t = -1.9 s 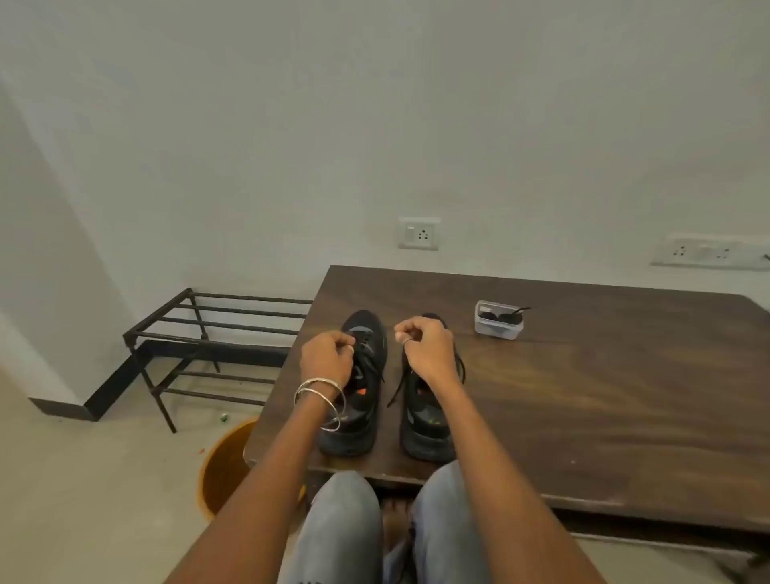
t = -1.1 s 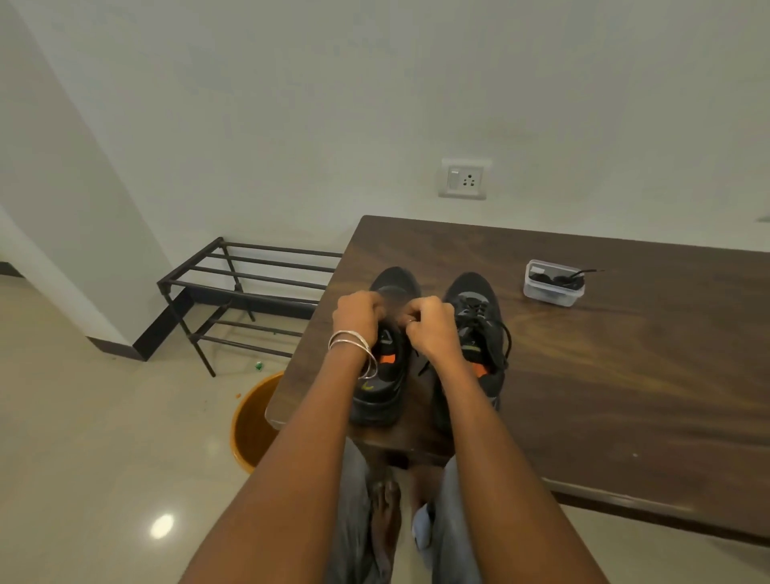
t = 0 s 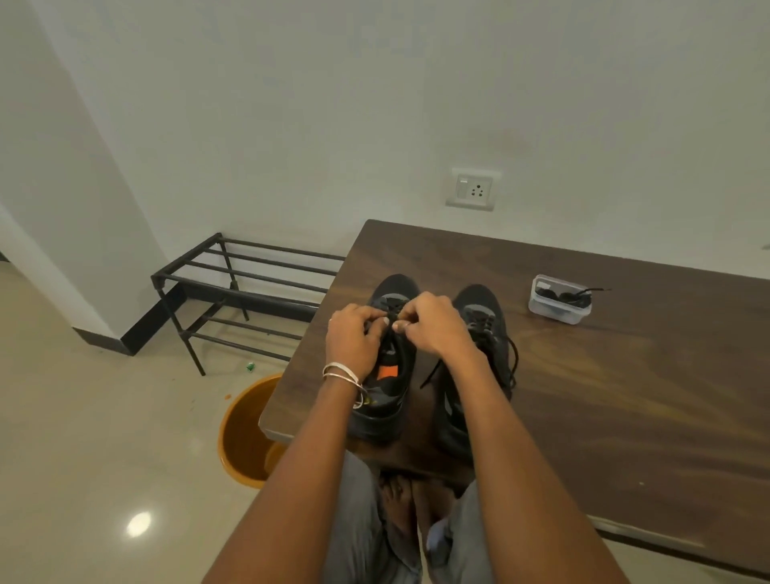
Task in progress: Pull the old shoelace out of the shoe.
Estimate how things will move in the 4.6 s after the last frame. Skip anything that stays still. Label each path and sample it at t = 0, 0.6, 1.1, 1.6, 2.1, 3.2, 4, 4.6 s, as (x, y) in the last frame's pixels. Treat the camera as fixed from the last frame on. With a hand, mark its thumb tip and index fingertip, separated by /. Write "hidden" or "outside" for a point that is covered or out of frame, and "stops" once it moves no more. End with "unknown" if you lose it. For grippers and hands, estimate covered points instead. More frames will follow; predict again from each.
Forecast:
black shoelace: (392, 318) (397, 318) (380, 319) (356, 323) (396, 314) (387, 317) (387, 319) (364, 321)
left hand: (381, 317)/(380, 313) (376, 315)/(375, 321) (367, 309)/(361, 283) (312, 306)/(289, 283) (384, 317)/(378, 314) (371, 316)/(369, 301) (378, 321)/(378, 303) (332, 306)/(331, 304)
right hand: (395, 323)/(399, 324) (421, 296)/(412, 288) (383, 335)/(397, 319) (388, 332)/(390, 324) (423, 308)/(444, 279) (389, 342)/(413, 340) (390, 345)/(412, 344) (394, 347)/(413, 341)

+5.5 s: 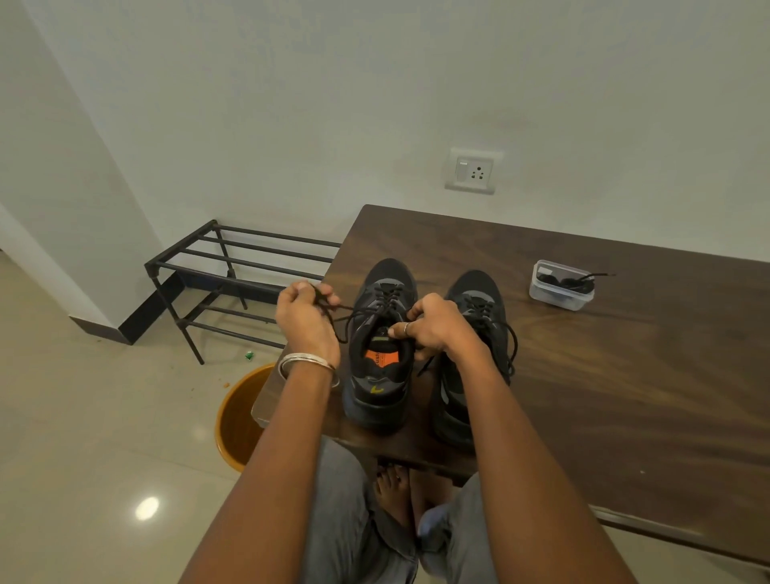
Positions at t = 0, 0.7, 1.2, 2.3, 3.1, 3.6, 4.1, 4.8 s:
black shoelace: (349, 308) (386, 300) (375, 300) (371, 305) (372, 305) (405, 284) (374, 302) (372, 303)
left hand: (313, 287)/(313, 282) (376, 299)/(372, 308) (325, 295)/(302, 283) (377, 319)/(359, 315) (378, 321)/(359, 316) (377, 321)/(357, 313) stops
right hand: (389, 333)/(407, 327) (390, 339)/(408, 330) (385, 305)/(394, 285) (387, 310)/(383, 302) (383, 307)/(381, 300) (441, 250)/(434, 243) (382, 308)/(384, 300) (383, 319)/(384, 311)

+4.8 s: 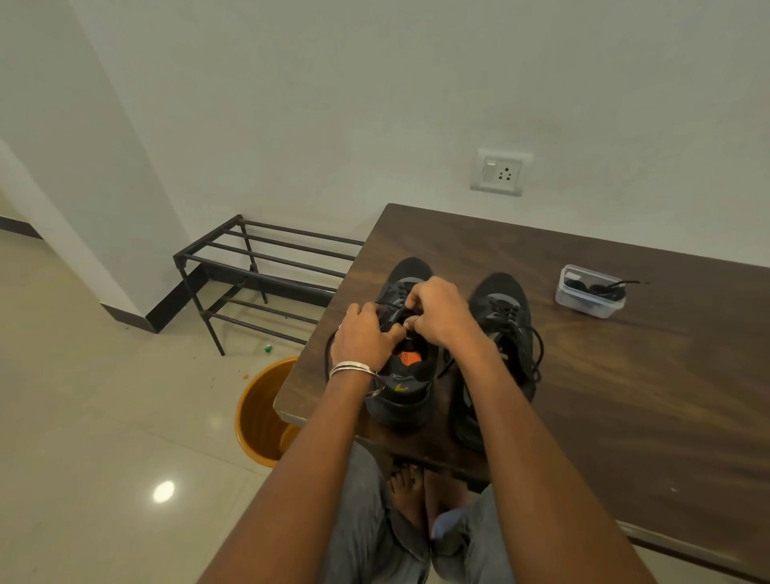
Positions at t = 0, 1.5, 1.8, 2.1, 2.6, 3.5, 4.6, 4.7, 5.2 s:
black shoelace: (396, 303) (413, 298) (415, 297) (412, 297) (412, 297) (393, 301) (380, 294) (400, 296) (412, 294)
left hand: (401, 322)/(379, 309) (414, 303)/(409, 295) (410, 298)/(405, 299) (403, 292)/(399, 295) (396, 286)/(394, 292) (363, 280)/(368, 289) (342, 287)/(336, 276) (367, 282)/(362, 263) (401, 293)/(395, 295)
right hand: (406, 320)/(408, 312) (422, 326)/(433, 329) (421, 324)/(436, 321) (418, 325)/(433, 323) (417, 325)/(432, 328) (423, 325)/(434, 333) (420, 326)/(428, 334) (419, 326)/(427, 334) (425, 328)/(430, 336)

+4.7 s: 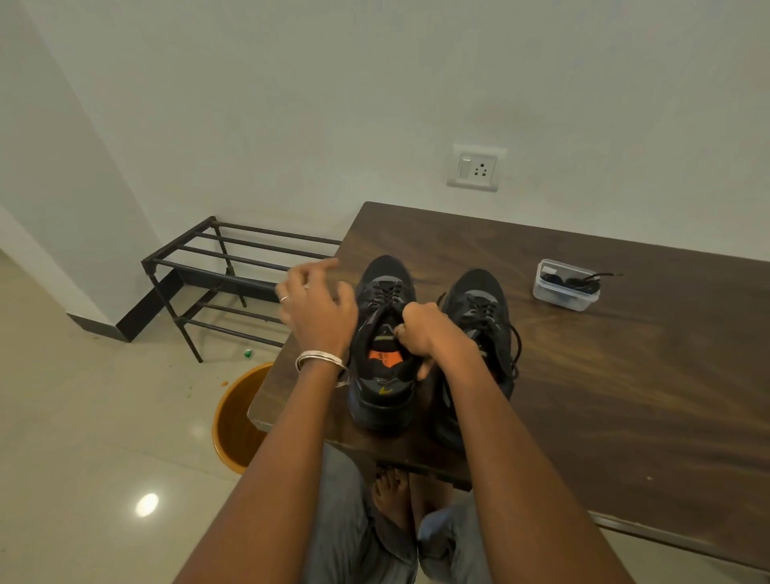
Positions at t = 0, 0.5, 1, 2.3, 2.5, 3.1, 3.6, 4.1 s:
left hand: (341, 282)/(335, 263) (377, 293)/(371, 294) (348, 275)/(345, 270) (387, 300)/(385, 298) (369, 292)/(367, 302) (332, 317)/(325, 325) (376, 320)/(356, 316) (371, 317)/(354, 317)
right hand: (396, 326)/(405, 334) (402, 328)/(407, 335) (398, 328)/(407, 333) (399, 337)/(408, 342) (400, 340)/(407, 339) (388, 329)/(406, 318) (388, 312)/(385, 299) (407, 294)/(404, 301)

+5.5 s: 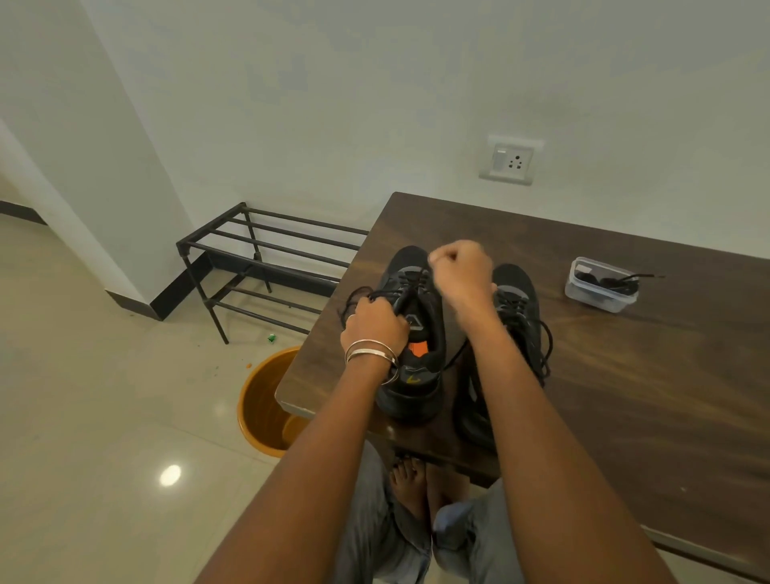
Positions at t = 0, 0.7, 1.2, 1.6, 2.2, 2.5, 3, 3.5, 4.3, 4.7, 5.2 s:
left hand: (400, 314)/(385, 311) (401, 313)/(386, 312) (401, 314)/(386, 310) (400, 314)/(388, 308) (403, 314)/(391, 310) (408, 312)/(391, 314) (418, 286)/(418, 276) (422, 287)/(417, 280) (418, 280)/(418, 276) (404, 279)/(399, 280) (407, 265)/(409, 262)
right hand: (445, 261)/(433, 273) (413, 287)/(413, 294) (419, 277)/(423, 247) (425, 281)/(427, 293) (459, 285)/(450, 277) (476, 257)/(482, 261) (421, 314)/(436, 301) (427, 317)/(437, 327) (418, 322)/(428, 321) stops

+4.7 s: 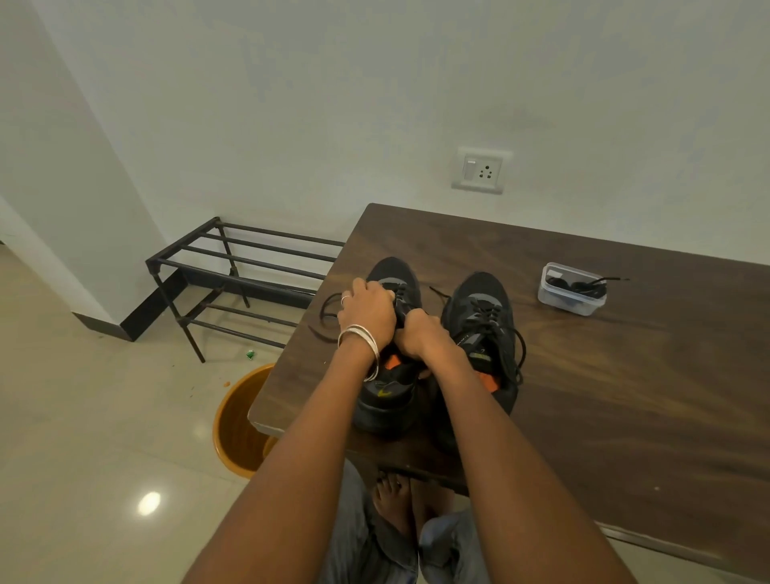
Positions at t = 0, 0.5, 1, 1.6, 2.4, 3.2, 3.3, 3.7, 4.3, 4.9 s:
left hand: (378, 290)/(373, 291) (379, 277)/(381, 274) (384, 288)/(380, 291) (377, 283)/(380, 272) (393, 312)/(389, 299) (369, 287)/(363, 273) (389, 299)/(391, 279) (391, 300)/(390, 297) (391, 301)/(393, 278) (388, 293)/(387, 294)

